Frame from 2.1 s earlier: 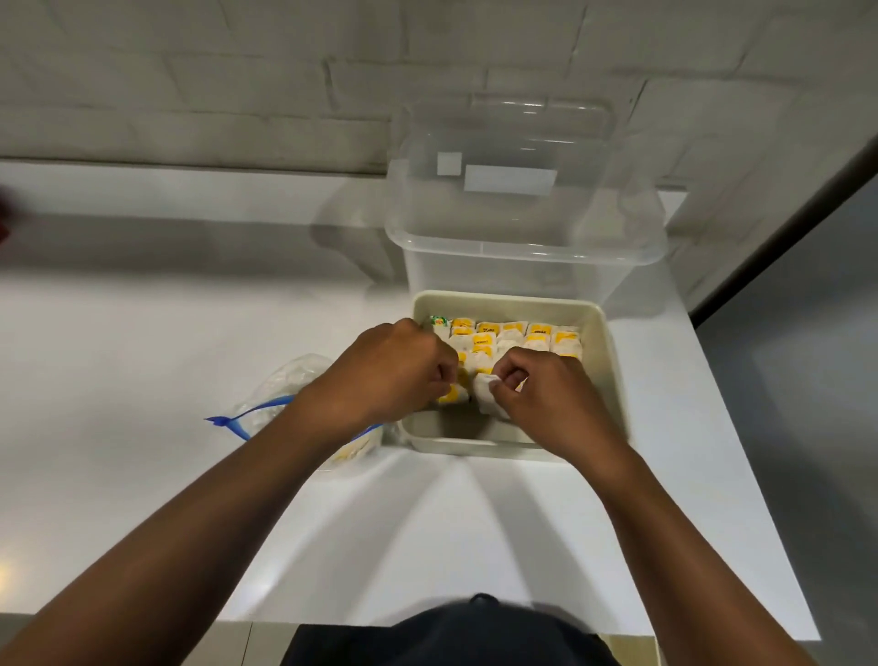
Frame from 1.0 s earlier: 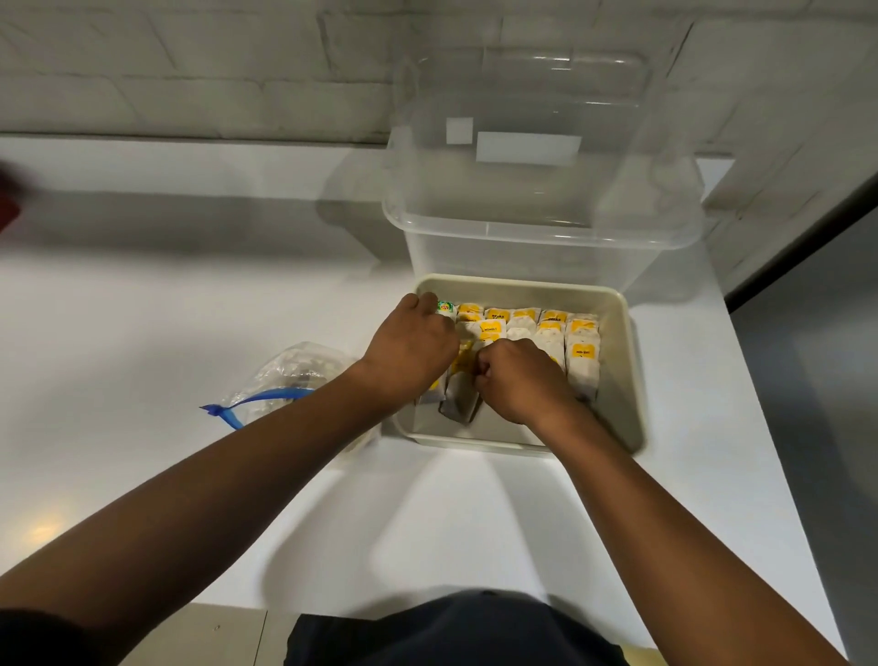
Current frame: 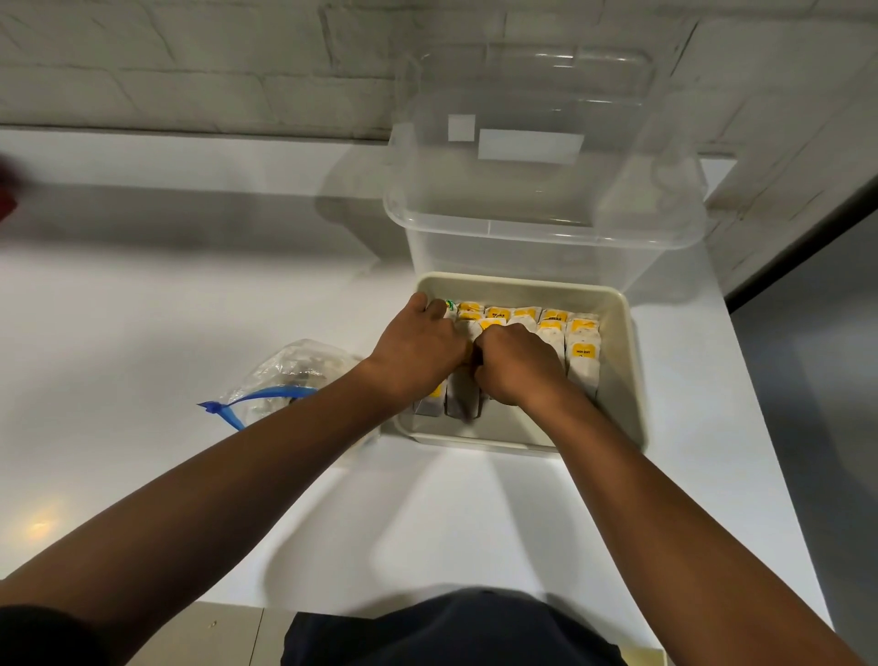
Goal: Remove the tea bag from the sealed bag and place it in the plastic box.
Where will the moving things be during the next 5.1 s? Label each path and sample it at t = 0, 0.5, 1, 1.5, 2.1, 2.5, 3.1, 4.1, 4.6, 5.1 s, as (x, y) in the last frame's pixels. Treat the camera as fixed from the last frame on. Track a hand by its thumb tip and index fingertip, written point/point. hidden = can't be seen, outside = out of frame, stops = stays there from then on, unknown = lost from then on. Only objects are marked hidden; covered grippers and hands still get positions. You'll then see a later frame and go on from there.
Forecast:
clear zip bag with blue seal: (291, 384) (291, 384) (291, 384) (291, 384) (291, 384) (291, 384) (308, 388) (318, 411) (293, 414) (293, 414)
tea bag with yellow tag: hidden hidden hidden hidden hidden hidden hidden hidden (278, 403) (255, 415)
left hand: (439, 336)/(443, 339) (418, 347)/(433, 336) (425, 340)/(434, 333) (428, 345)/(441, 331) (424, 344)/(433, 332) (405, 341)/(412, 330) (243, 428)/(257, 436) (274, 428)/(290, 423) (259, 412)/(276, 384) (250, 402)/(243, 408)
right hand: (484, 362)/(483, 356) (482, 362)/(480, 360) (442, 393)/(446, 385) (446, 381)/(446, 382) (454, 370)/(451, 364) (444, 362)/(436, 360) (293, 426)/(274, 430) (330, 405)/(324, 399) (294, 396)/(288, 395) (300, 416)/(287, 394)

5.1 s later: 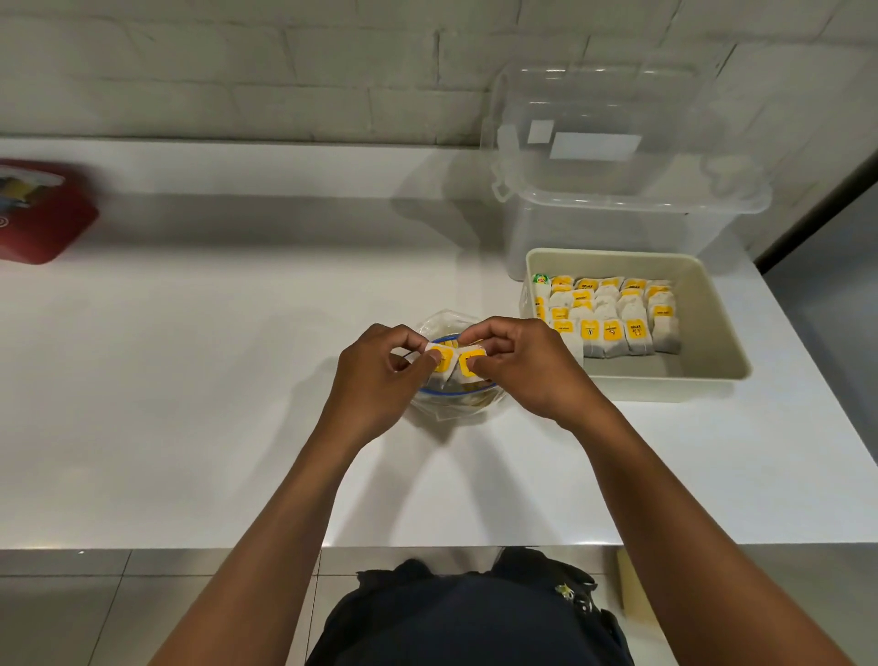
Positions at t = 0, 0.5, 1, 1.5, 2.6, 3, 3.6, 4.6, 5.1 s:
clear zip bag with blue seal: (453, 376) (453, 376) (453, 376) (453, 376) (453, 376) (453, 376) (446, 361) (430, 353) (433, 377)
tea bag with yellow tag: (439, 361) (487, 323) (622, 356) (592, 356) stops
tea bag with yellow TEA tag: (471, 364) (577, 300) (646, 343) (622, 360) (628, 350) (625, 350) stops
left hand: (434, 351)/(430, 354) (477, 314)/(481, 311) (625, 346)/(624, 346) (577, 344)/(585, 343) (590, 310)/(584, 306) (547, 323)/(547, 331) (407, 409)/(438, 386) (412, 378)/(427, 355) (403, 355)/(405, 355)
right hand: (474, 361)/(462, 343) (581, 295)/(567, 268) (651, 342)/(630, 319) (632, 338)/(603, 320) (639, 311)/(620, 298) (580, 329)/(560, 323) (459, 388)/(444, 374) (449, 373)/(431, 358) (445, 372)/(435, 346)

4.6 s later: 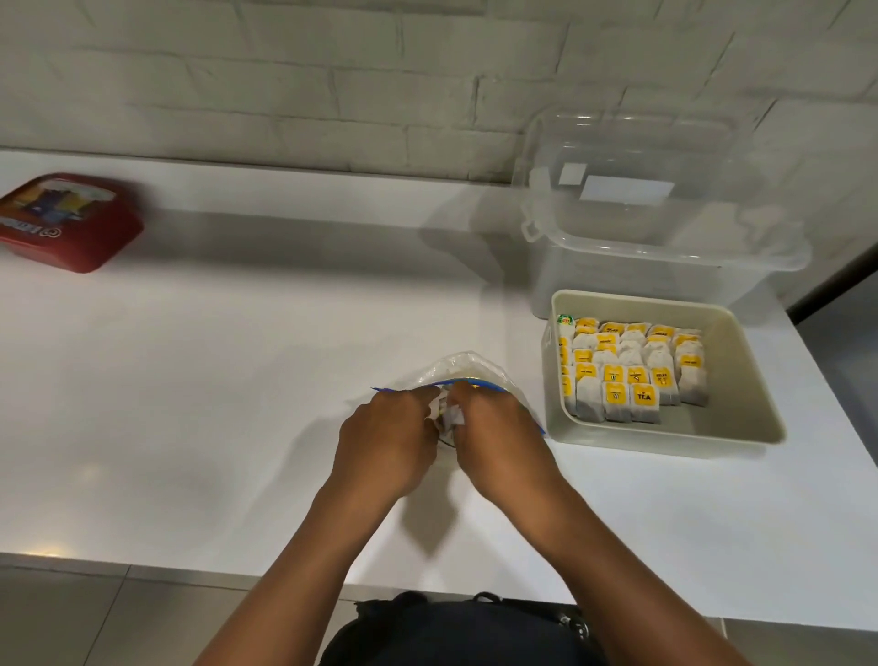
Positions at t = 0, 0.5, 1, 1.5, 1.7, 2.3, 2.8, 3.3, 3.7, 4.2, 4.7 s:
clear zip bag with blue seal: (450, 391) (452, 418) (453, 407) (460, 402) (466, 405) (476, 412) stops
white tea bag: (442, 409) (433, 397) (419, 411) (420, 405) (427, 407) (429, 404) (447, 408) (513, 366) (662, 386) (664, 416) (660, 408)
tea bag with yellow tag: hidden hidden hidden hidden hidden (467, 409) (489, 397) (600, 360) (705, 397) (715, 413) (699, 403)
left hand: (430, 416)/(446, 393) (424, 394)/(426, 394) (403, 400)/(422, 385) (423, 410)/(424, 384) (425, 409)/(426, 394) (421, 399)/(429, 388) (422, 396)/(449, 403) (521, 360)/(522, 355) (675, 372)/(678, 367) (681, 391)/(685, 393) (676, 368)/(666, 371)
right hand: (468, 414)/(451, 396) (464, 413)/(455, 386) (449, 418)/(450, 411) (438, 410)/(440, 408) (441, 416)/(445, 417) (482, 390)/(474, 396) (509, 386)/(488, 387) (618, 364)/(608, 325) (734, 387)/(710, 379) (742, 390)/(716, 389) (722, 382)/(705, 383)

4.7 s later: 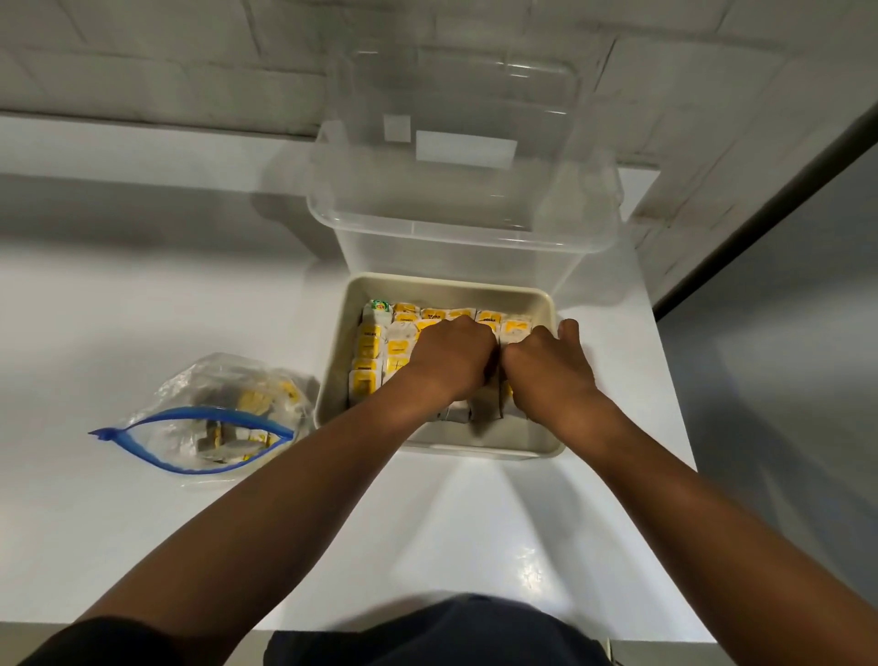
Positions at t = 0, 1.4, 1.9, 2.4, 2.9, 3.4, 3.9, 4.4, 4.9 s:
clear zip bag with blue seal: (219, 417) (219, 417) (219, 417) (219, 417) (219, 417) (219, 417) (219, 416) (237, 411) (189, 418)
white tea bag: (483, 402) (455, 411) (448, 413) (484, 391) stops
left hand: (487, 362)/(481, 364) (415, 407)/(436, 423) (417, 406)/(431, 415) (328, 351)/(351, 354) (218, 400)/(241, 396) (194, 443)/(222, 430) (168, 433)/(219, 408) (171, 460)/(196, 451) (146, 426)/(186, 396)
right hand: (528, 378)/(511, 379) (473, 416)/(472, 438) (465, 406)/(457, 430) (391, 412)/(368, 415) (375, 396)/(359, 404) (360, 395)/(355, 411) (211, 446)/(194, 435) (219, 450)/(217, 441) (178, 415)/(182, 416)

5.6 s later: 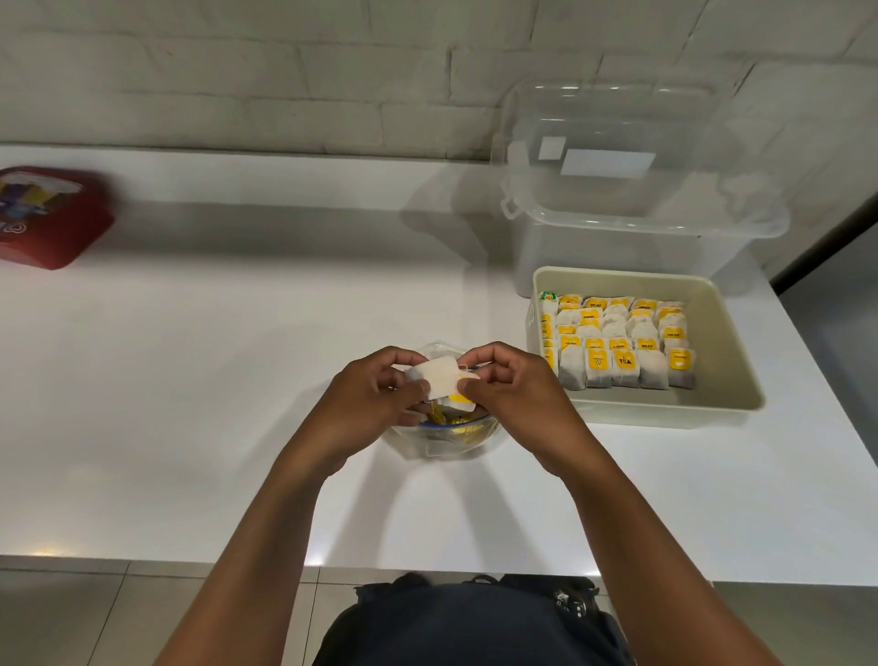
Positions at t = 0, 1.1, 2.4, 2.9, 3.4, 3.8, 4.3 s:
tea bag with dangling yellow tag: (436, 376) (452, 385) (597, 328) (577, 364) (560, 383) (551, 386) (550, 384)
tea bag with yellow tag: (460, 398) (480, 375) (700, 307) (656, 344) (600, 382) (586, 380) (587, 376)
left hand: (427, 387)/(431, 367) (458, 368)/(465, 373) (599, 322)/(602, 324) (584, 349)/(584, 353) (570, 351)/(557, 356) (551, 330)/(549, 330) (552, 324)/(552, 319)
right hand: (460, 386)/(459, 369) (497, 373)/(473, 354) (702, 303)/(690, 280) (652, 341)/(640, 331) (602, 371)/(598, 374) (589, 357)/(577, 359) (594, 354)/(573, 347)

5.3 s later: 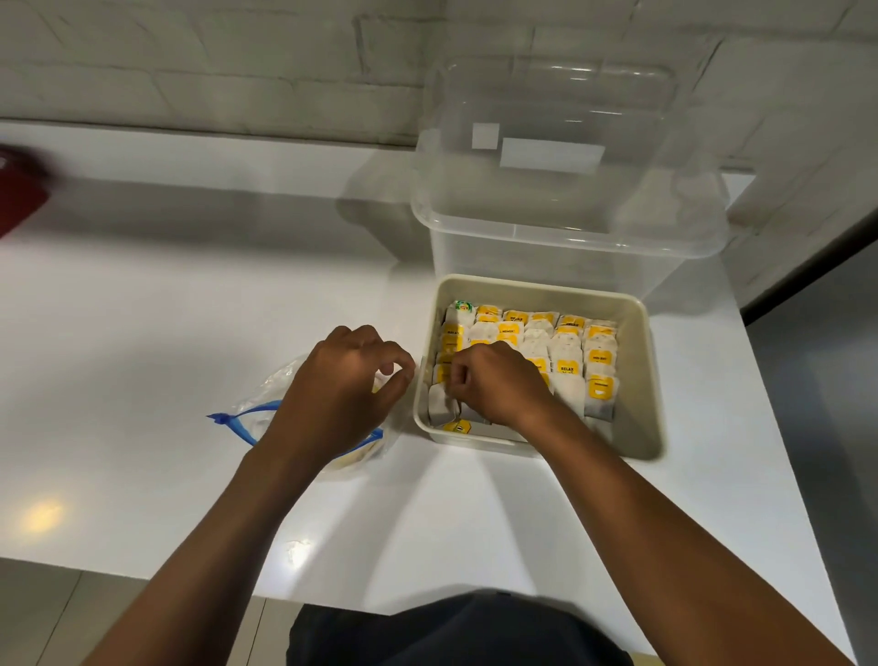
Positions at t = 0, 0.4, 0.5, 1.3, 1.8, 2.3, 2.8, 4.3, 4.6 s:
clear zip bag with blue seal: (291, 412) (291, 412) (291, 412) (290, 403) (269, 393) (288, 408) stops
tea bag with yellow tag: hidden hidden hidden hidden (277, 399) (243, 386) (222, 398) (489, 340) (496, 341)
white tea bag: hidden hidden hidden hidden hidden (269, 420) (290, 409) (516, 378) (513, 370)
left hand: (401, 373)/(407, 375) (322, 383)/(330, 386) (286, 400)/(291, 398) (248, 462)/(286, 456) (249, 409)/(278, 379) (235, 404)/(235, 391) (226, 393)/(245, 395) (480, 350)/(490, 357) (486, 359)/(498, 361)
right hand: (458, 384)/(461, 391) (450, 374)/(446, 384) (447, 362)/(442, 374) (309, 426)/(309, 418) (278, 403)/(280, 410) (253, 394)/(256, 392) (287, 396)/(278, 397) (524, 375)/(515, 365) (516, 359)/(510, 353)

